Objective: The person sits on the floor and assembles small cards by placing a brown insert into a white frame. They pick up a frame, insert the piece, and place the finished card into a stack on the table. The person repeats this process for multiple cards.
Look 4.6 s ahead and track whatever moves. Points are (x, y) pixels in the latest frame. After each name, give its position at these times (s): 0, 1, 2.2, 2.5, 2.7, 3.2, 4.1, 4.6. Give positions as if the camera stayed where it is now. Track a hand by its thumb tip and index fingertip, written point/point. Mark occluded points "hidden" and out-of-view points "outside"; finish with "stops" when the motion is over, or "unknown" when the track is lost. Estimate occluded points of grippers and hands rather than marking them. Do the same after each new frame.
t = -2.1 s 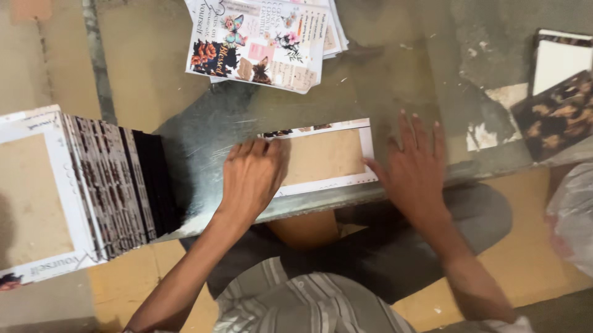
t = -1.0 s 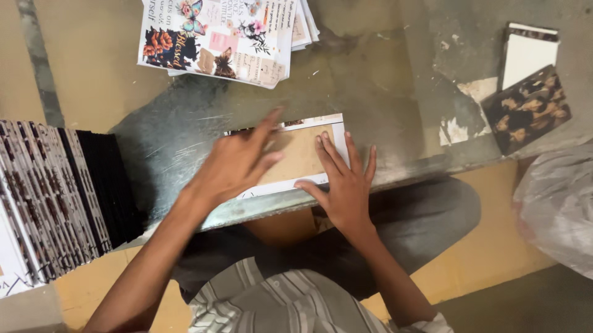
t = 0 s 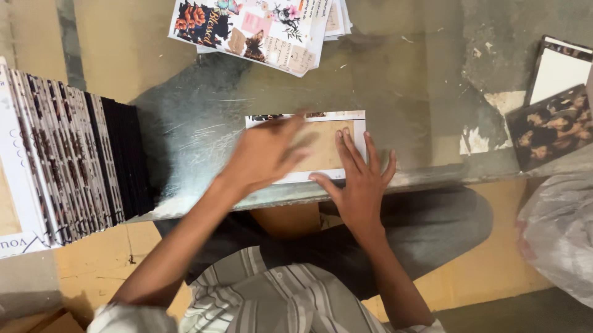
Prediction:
floral paper-wrapped cardboard card: (308, 148) (295, 145) (327, 175) (319, 176) (317, 177) (301, 186) (303, 196) (306, 192)
left hand: (309, 150)/(304, 109) (284, 105)/(261, 108) (292, 125)/(307, 140) (296, 124)/(302, 143) (305, 134)/(309, 136) (280, 139)/(288, 132) (295, 162)/(303, 144) (338, 125)/(351, 116)
right hand: (310, 178)/(340, 136) (300, 172)/(356, 127) (373, 134)/(357, 136) (364, 129)/(348, 139) (353, 136)/(345, 142) (328, 152)/(330, 141) (310, 186)/(311, 149) (316, 179)/(336, 158)

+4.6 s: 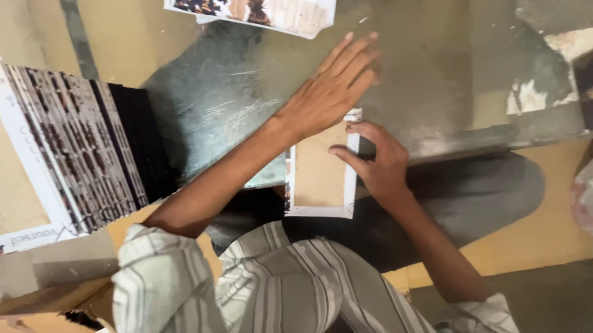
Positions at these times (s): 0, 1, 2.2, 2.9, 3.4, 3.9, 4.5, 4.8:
floral paper-wrapped cardboard card: (322, 166) (318, 153) (354, 151) (339, 158) (327, 164) (324, 158) (317, 162) (321, 149)
left hand: (356, 91)/(371, 80) (327, 106)/(300, 118) (339, 106)/(342, 124) (314, 118)/(329, 108) (314, 148)/(327, 123) (367, 69)/(387, 46) (404, 114)/(438, 103) (363, 72)/(356, 53)
right hand: (333, 152)/(354, 129) (352, 165)/(414, 114) (396, 118)/(381, 124) (372, 123)/(368, 111) (355, 162)/(367, 110) (343, 155)/(350, 127) (338, 153)/(420, 118) (325, 170)/(401, 127)

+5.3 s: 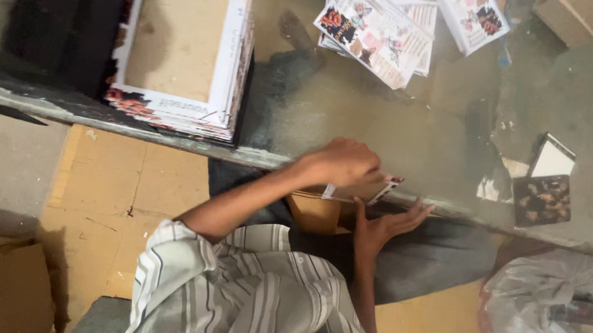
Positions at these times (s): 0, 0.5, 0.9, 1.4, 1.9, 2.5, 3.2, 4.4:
floral paper-wrapped cardboard card: (361, 190) hidden hidden hidden hidden (325, 192) (133, 8) (133, 8)
floral paper-wrapped cardboard card: (372, 35) (372, 35) (372, 35) (372, 35) (372, 35) (372, 35) (372, 35) (368, 10)
left hand: (384, 180)/(360, 177) (318, 210)/(323, 198) (306, 187)/(305, 177) (333, 165)/(331, 160) (319, 191)/(320, 188) (302, 200)/(307, 194) (266, 175)/(261, 120) (378, 86)/(386, 70)
right hand: (353, 195)/(422, 197) (338, 192)/(397, 186) (373, 200)/(391, 201) (364, 193)/(387, 199) (370, 200)/(388, 209) (391, 207)/(388, 205) (380, 190)/(391, 185) (356, 144)/(362, 139)

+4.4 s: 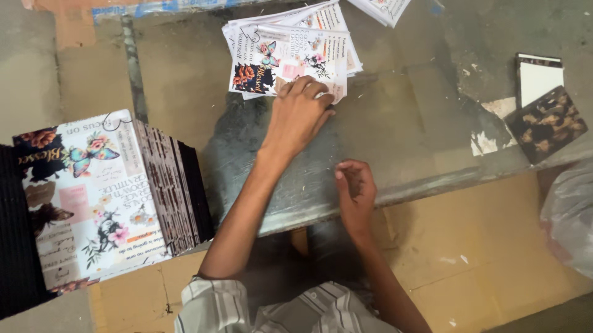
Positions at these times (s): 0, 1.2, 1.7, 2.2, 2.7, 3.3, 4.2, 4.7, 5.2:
floral paper-wrapped cardboard card: (287, 61) (285, 49) (282, 111) (329, 200) (326, 208) (319, 174) (310, 176) (336, 177) (338, 200)
left hand: (331, 114)/(330, 97) (318, 64)/(318, 60) (174, 104)/(195, 108) (288, 148)/(270, 128) (311, 215)/(323, 196) (292, 161)/(307, 138) (280, 167)/(268, 149) (304, 203)/(305, 200) (305, 199)/(327, 173)
right hand: (338, 171)/(341, 165) (323, 110)/(360, 75) (356, 119)/(363, 81) (363, 218)/(366, 208) (361, 202)/(358, 185) (338, 157)/(333, 137) (335, 181)/(361, 140) (350, 197)/(344, 180) (356, 185)/(351, 168)

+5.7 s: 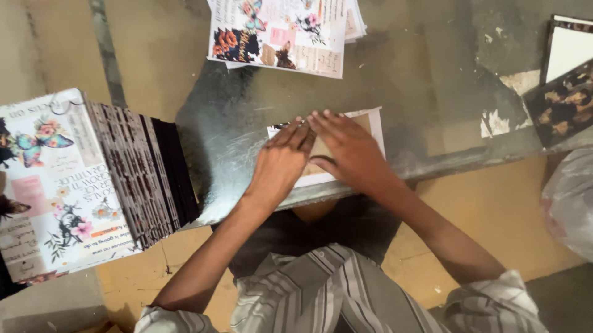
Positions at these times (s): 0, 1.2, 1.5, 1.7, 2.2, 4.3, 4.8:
floral paper-wrapped cardboard card: (326, 148) (333, 170) (326, 170) (324, 171) (316, 185) (349, 147) (325, 157)
left hand: (301, 152)/(310, 126) (301, 122)/(312, 131) (306, 126)/(308, 127) (309, 130)/(310, 128) (289, 143)/(299, 133) (288, 146)/(285, 146) (303, 125)/(313, 132)
right hand: (315, 162)/(317, 122) (356, 129)/(355, 106) (362, 122)/(348, 131) (354, 128)/(347, 130) (339, 143)/(340, 134) (416, 153)/(450, 134) (382, 118)/(358, 120)

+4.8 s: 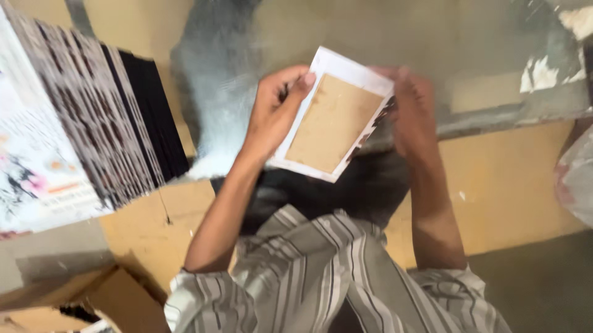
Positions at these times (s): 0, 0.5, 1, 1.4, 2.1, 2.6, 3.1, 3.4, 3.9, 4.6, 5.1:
floral paper-wrapped cardboard card: (334, 118) (337, 112) (335, 104) (332, 102) (338, 107) (334, 115) (331, 117) (330, 121) (298, 131) (306, 137) (303, 130)
left hand: (311, 78)/(322, 87) (305, 71)/(316, 80) (297, 64)/(311, 69) (293, 59)/(306, 61) (302, 66)/(312, 66) (296, 62)/(314, 77) (302, 59)/(314, 70) (312, 72)/(319, 67) (277, 81)/(286, 71) (304, 119)/(316, 89) (260, 23)/(271, 20)
right hand: (406, 75)/(377, 77) (378, 77)/(364, 85) (361, 126)/(352, 111) (368, 114)/(365, 104) (367, 82)/(362, 96) (369, 66)/(358, 72) (377, 59)/(365, 73) (364, 72)/(359, 71) (339, 101)/(341, 71) (327, 120)/(335, 76) (317, 130)/(315, 91)

